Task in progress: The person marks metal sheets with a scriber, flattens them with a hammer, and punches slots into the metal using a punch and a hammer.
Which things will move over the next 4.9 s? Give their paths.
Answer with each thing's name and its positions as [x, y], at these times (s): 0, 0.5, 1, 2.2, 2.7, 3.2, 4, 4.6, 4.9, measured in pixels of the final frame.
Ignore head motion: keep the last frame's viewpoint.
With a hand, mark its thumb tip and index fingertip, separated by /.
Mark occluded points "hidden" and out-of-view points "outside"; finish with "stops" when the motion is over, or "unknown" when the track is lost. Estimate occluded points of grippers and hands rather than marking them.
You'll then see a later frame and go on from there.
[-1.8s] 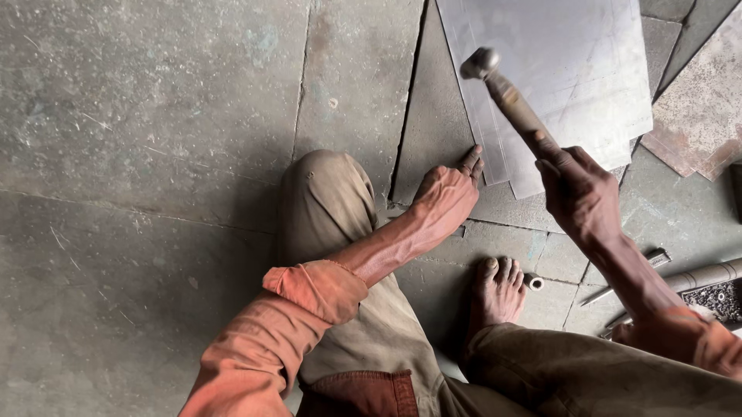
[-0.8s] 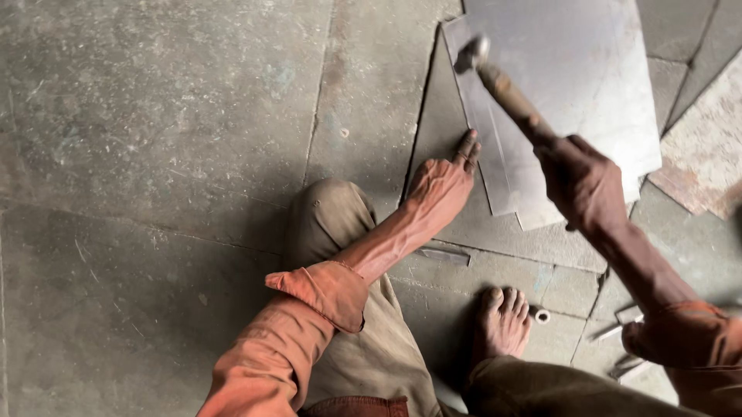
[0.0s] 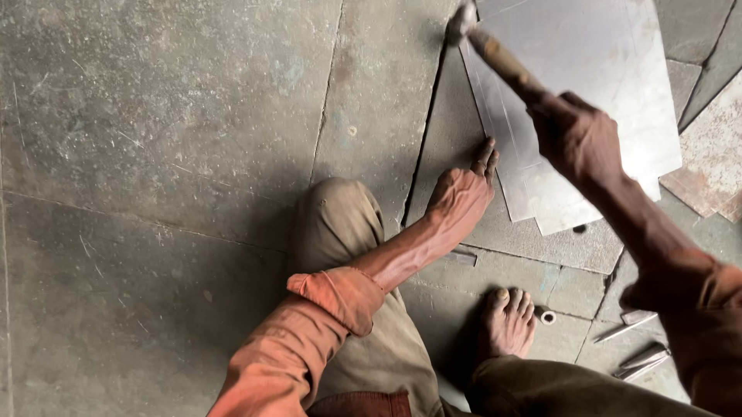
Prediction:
notched shiny metal sheet: [570, 104] [572, 120] [561, 110] stops
ball-peen hammer: [514, 75] [556, 109] [644, 290] [639, 304] [639, 300] [706, 373] [678, 276] [584, 240] [650, 268]
steel slot punch: hidden hidden hidden [587, 267] [517, 138] [522, 145] [527, 154] [509, 185] [509, 150]
flat pointed steel chisel: [460, 256] [460, 256] [501, 271] hidden [626, 338] stops
left hand: [464, 187]/[486, 154] [463, 194]/[483, 168] [465, 219]/[468, 215] [613, 273]/[598, 251] [535, 150]/[517, 138] [540, 154]/[527, 152] [536, 176]/[524, 158] [518, 194]/[516, 177] [525, 166]/[507, 158]
right hand: [541, 106]/[534, 88] [576, 149]/[576, 124] [642, 211]/[654, 189] [652, 288]/[696, 276] [608, 309]/[654, 291] [466, 305]/[466, 286] [487, 303]/[488, 290] [548, 292]/[557, 287] [626, 307]/[633, 297]

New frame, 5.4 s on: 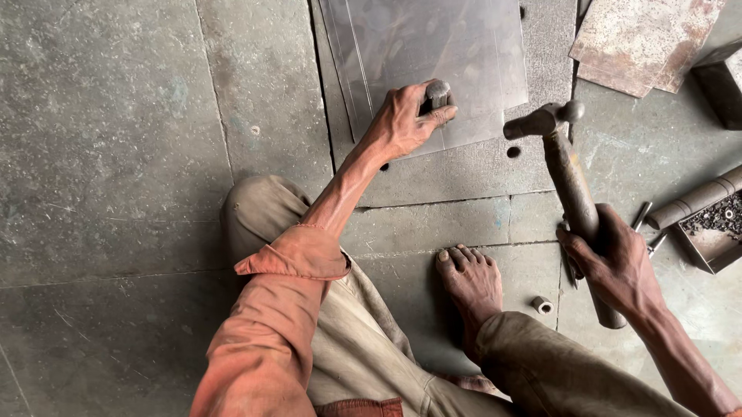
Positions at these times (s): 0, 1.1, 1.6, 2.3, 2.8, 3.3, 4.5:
ball-peen hammer: [575, 195] [558, 149] [581, 213] [547, 165] outside [623, 196] outside
steel slot punch: [436, 98] [442, 123] [444, 95] [442, 126] [456, 113] [442, 110] [443, 111]
left hand: [454, 112]/[441, 113] [453, 130]/[442, 115] [458, 113]/[447, 99] [454, 135]/[447, 115] [466, 125]/[458, 111] [449, 122]/[449, 117] [458, 127]/[440, 119]
right hand: [563, 237]/[578, 231] [568, 217]/[581, 201] [574, 253]/[584, 244] [570, 235]/[589, 218] [509, 245]/[525, 228] [602, 248]/[612, 232] [547, 246]/[553, 230]

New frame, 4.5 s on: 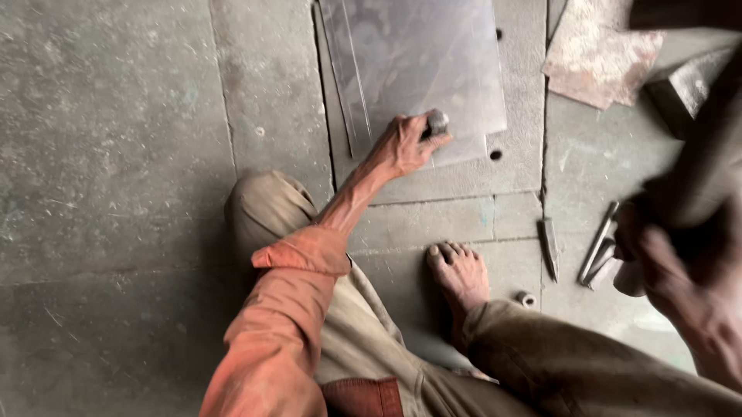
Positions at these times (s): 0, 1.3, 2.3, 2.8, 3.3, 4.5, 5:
notched shiny metal sheet: [413, 70] [410, 63] [403, 147] [422, 187] stops
ball-peen hammer: [701, 151] [544, 267] [544, 267] [544, 267] hidden [533, 87] [566, 134]
steel slot punch: [436, 125] [407, 63] [404, 160] [408, 64] [432, 69] [425, 62] [425, 59]
left hand: [449, 139]/[433, 132] [412, 51]/[414, 55] [420, 164]/[396, 175] [432, 82]/[414, 79] [438, 85]/[427, 76] [440, 79]/[437, 48] [432, 80]/[423, 53]
right hand: [529, 245]/[534, 231] [449, 162]/[457, 123] [452, 113]/[443, 72] [448, 265]/[457, 250] [446, 265]/[450, 250] [544, 168]/[555, 154] [559, 181]/[567, 171]

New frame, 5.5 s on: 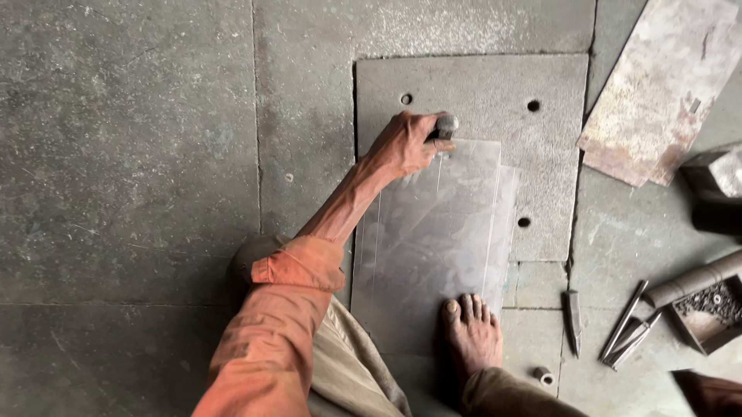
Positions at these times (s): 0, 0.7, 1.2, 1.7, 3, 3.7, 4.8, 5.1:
notched shiny metal sheet: [434, 246] [434, 246] [434, 246] [434, 246] [373, 216] [358, 138] stops
ball-peen hammer: [587, 208] [590, 201] [537, 173] [717, 259] [528, 211] [561, 230] [666, 78] [649, 95]
steel slot punch: [444, 129] [437, 122] [451, 134] [445, 128] [374, 139] [438, 75] [424, 69] [428, 83]
left hand: [450, 146]/[444, 133] [447, 143]/[438, 113] [452, 149]/[445, 126] [453, 146]/[442, 129] [383, 136]/[367, 141] [453, 82]/[426, 81] [444, 82]/[426, 74] [444, 90]/[434, 86]
right hand: [454, 314]/[459, 297] [569, 253]/[576, 233] [456, 314]/[461, 298] [455, 312]/[462, 299] [518, 229]/[539, 215] [540, 268]/[558, 270] [632, 158]/[642, 142] [616, 176]/[628, 167]

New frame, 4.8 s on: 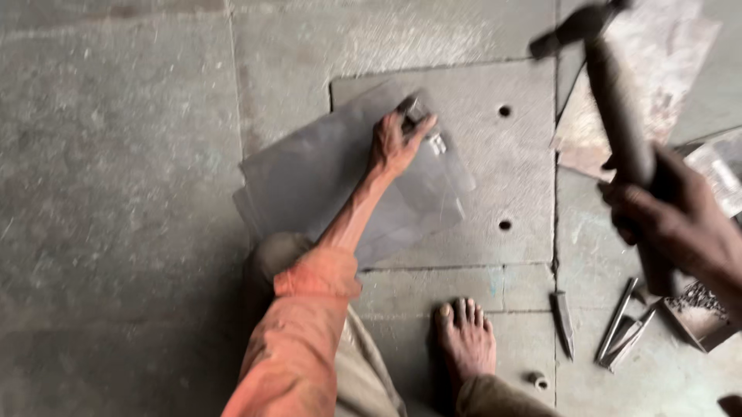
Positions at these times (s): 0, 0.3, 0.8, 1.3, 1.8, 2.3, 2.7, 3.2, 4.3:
ball-peen hammer: [623, 133] [615, 146] [565, 188] [586, 215] [718, 200] [665, 178] [582, 207] [687, 167] [689, 230]
steel slot punch: [415, 114] [419, 126] [423, 128] [436, 129] [438, 128] [458, 121] [424, 144] [435, 145] [470, 150]
left hand: [434, 126]/[418, 118] [434, 133]/[425, 129] [438, 136]/[418, 124] [453, 138]/[424, 131] [450, 138]/[424, 136] [458, 147]/[440, 133] [440, 151]/[421, 144] [449, 159]/[434, 152] [457, 159]/[457, 157]
right hand: [605, 196]/[612, 182] [593, 212]/[603, 203] [565, 233]/[582, 226] [578, 255]/[592, 256] [454, 347]/[454, 307] [478, 311]/[480, 291] [580, 245]/[591, 243] [463, 320]/[469, 303] [630, 256]/[629, 245]

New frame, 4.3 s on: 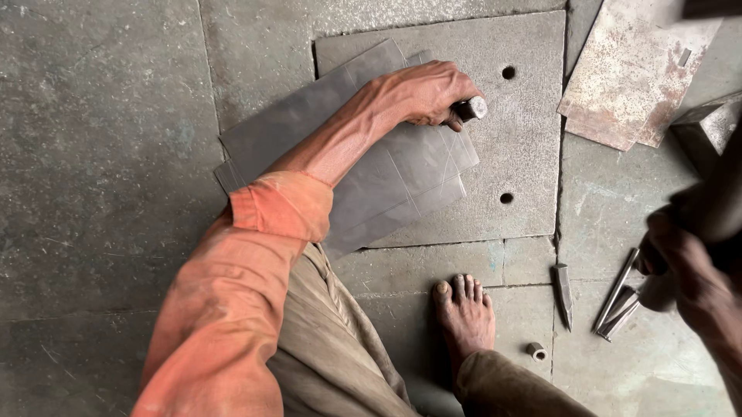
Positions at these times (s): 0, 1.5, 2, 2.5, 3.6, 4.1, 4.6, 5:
notched shiny metal sheet: [348, 151] [348, 151] [348, 151] [348, 151] [348, 151] [403, 126] [344, 129] [354, 72]
ball-peen hammer: [710, 197] [549, 149] [537, 305] [681, 262] [545, 261] outside stops
steel slot punch: [468, 110] [431, 98] [452, 80] [463, 103] [460, 134] [524, 214] stops
steel anvil block: [707, 137] [707, 137] [707, 137] [707, 137] [707, 137] [707, 137] [707, 137] [729, 120]
left hand: [454, 121]/[454, 119] [432, 96]/[429, 87] [449, 100]/[456, 89] [440, 107]/[451, 109] [463, 137]/[430, 130] [412, 217]/[397, 217] [366, 191]/[363, 185] [304, 112]/[299, 105]
right hand: [641, 226]/[640, 213] [559, 200]/[577, 192] [527, 355]/[534, 343] [443, 303]/[452, 287] [544, 265]/[549, 264] [489, 135]/[504, 113] [599, 162]/[608, 137] [634, 151]/[667, 126]

